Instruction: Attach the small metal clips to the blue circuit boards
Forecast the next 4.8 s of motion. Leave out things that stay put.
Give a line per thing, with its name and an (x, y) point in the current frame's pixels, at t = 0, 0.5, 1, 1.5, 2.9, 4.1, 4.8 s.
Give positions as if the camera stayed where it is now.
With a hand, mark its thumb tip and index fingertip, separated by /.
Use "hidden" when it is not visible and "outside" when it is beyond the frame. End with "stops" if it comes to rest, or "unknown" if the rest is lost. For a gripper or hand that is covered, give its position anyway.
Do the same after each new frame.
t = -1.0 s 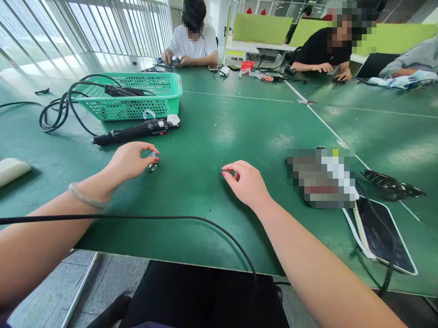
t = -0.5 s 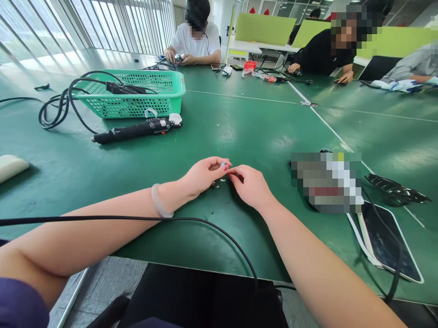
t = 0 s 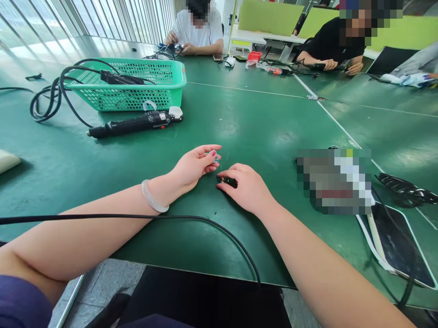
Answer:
small blue circuit board: (216, 158) (225, 166) (228, 169) (229, 168) (220, 156) (224, 162) (216, 157)
small metal clip: hidden (238, 182) (235, 182) (236, 181) (224, 178) stops
left hand: (216, 152)/(221, 149) (229, 177)/(233, 161) (235, 179)/(239, 163) (233, 176)/(239, 159) (223, 161)/(223, 152) (222, 162)/(222, 159) (215, 157)/(215, 154)
right hand: (219, 184)/(217, 178) (232, 167)/(230, 165) (230, 165)/(235, 171) (229, 164)/(235, 171) (234, 181)/(237, 178) (236, 164)/(231, 165) (228, 174)/(224, 176)

